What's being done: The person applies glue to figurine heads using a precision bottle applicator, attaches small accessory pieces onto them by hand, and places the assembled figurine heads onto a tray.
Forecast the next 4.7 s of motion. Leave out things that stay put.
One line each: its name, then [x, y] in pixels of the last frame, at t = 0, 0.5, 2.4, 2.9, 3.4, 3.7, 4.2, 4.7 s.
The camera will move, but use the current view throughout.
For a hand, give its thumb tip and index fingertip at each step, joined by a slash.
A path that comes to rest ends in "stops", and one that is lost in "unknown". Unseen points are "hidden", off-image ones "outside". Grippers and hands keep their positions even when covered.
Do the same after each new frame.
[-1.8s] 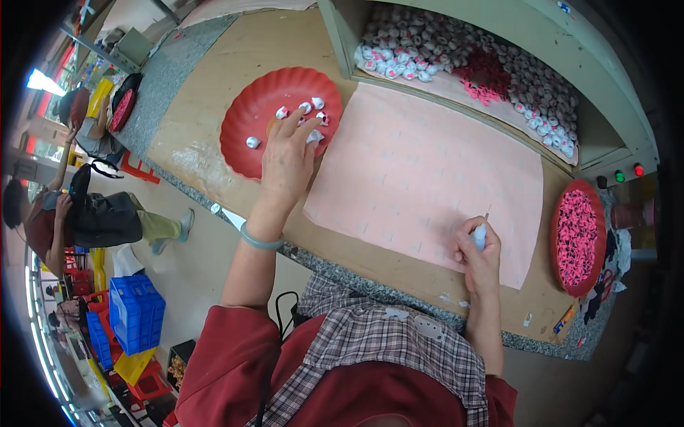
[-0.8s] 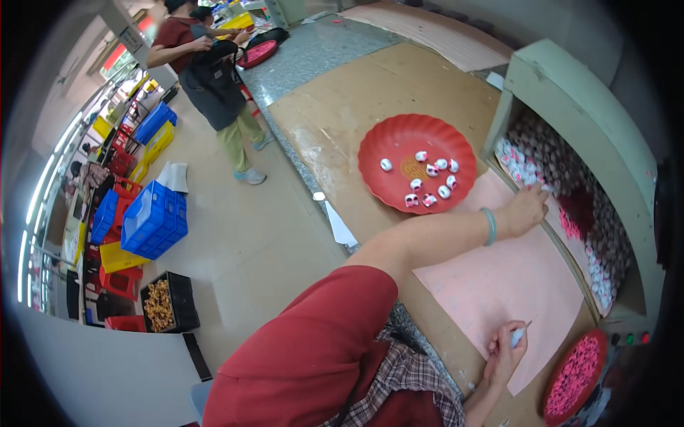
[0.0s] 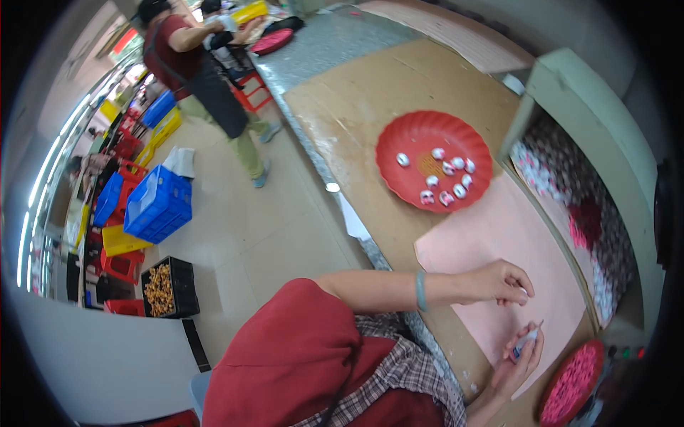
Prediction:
small glue bottle with needle tip: [524, 343] [531, 349] [540, 360] [538, 360] [537, 360] [534, 364] stops
white cat figurine head with pink bow: [524, 291] [512, 310] [511, 320] [510, 321] [507, 324] [507, 323] [509, 319] [509, 318]
left hand: [524, 298]/[529, 293] [507, 313]/[523, 301] [506, 316]/[517, 312] [505, 316]/[516, 313] [503, 319]/[513, 317] [504, 317]/[513, 316] [505, 314]/[514, 311] [505, 313]/[514, 310]
right hand: [531, 336]/[535, 321] [533, 349]/[541, 336] [539, 360]/[566, 343] [537, 359]/[564, 342] [535, 360]/[562, 344] [528, 364]/[559, 352] [520, 367]/[554, 357] unknown

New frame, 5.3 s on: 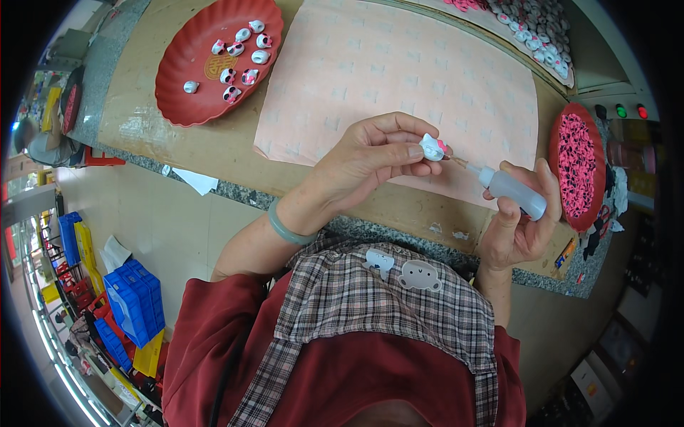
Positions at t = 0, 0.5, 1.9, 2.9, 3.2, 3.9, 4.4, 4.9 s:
small glue bottle with needle tip: [514, 191] [512, 193] [506, 194] [505, 171] [490, 96] [478, 13] [481, 59] [460, 124]
white cat figurine head with pink bow: [433, 148] [432, 149] [429, 149] [420, 140] [414, 132] [408, 122] [403, 114] [412, 123]
tiny pink and black sunglasses accessory: hidden hidden hidden hidden hidden hidden [441, 59] [439, 89]
left hand: [418, 145]/[434, 133] [417, 146]/[434, 135] [414, 142]/[433, 135] [408, 138]/[424, 128] [399, 130]/[416, 118] unknown
right hand: [499, 201]/[539, 162] [497, 201]/[535, 163] [490, 203]/[529, 164] [489, 174]/[515, 148] [477, 99]/[489, 82] [469, 15]/[474, 9] [449, 59]/[450, 50] [428, 127]/[429, 112]

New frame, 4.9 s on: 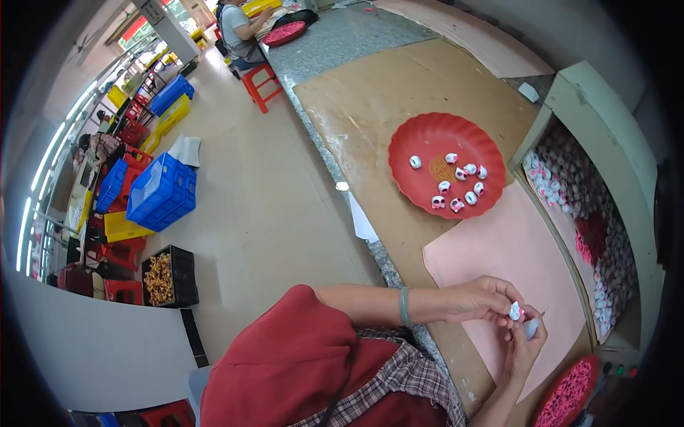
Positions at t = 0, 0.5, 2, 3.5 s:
small glue bottle with needle tip: [531, 328] [537, 337] [512, 360] [519, 343]
white cat figurine head with pink bow: [516, 312] [512, 301] [506, 329] [503, 327]
tiny pink and black sunglasses accessory: [538, 301] [522, 319] [502, 336] [502, 333]
left hand: [512, 308]/[521, 306] [506, 301]/[519, 293] [500, 334]/[515, 323] [500, 331]/[513, 322]
right hand: [515, 318]/[522, 310] [522, 325]/[525, 321] [502, 341]/[509, 342] [502, 336]/[513, 332]

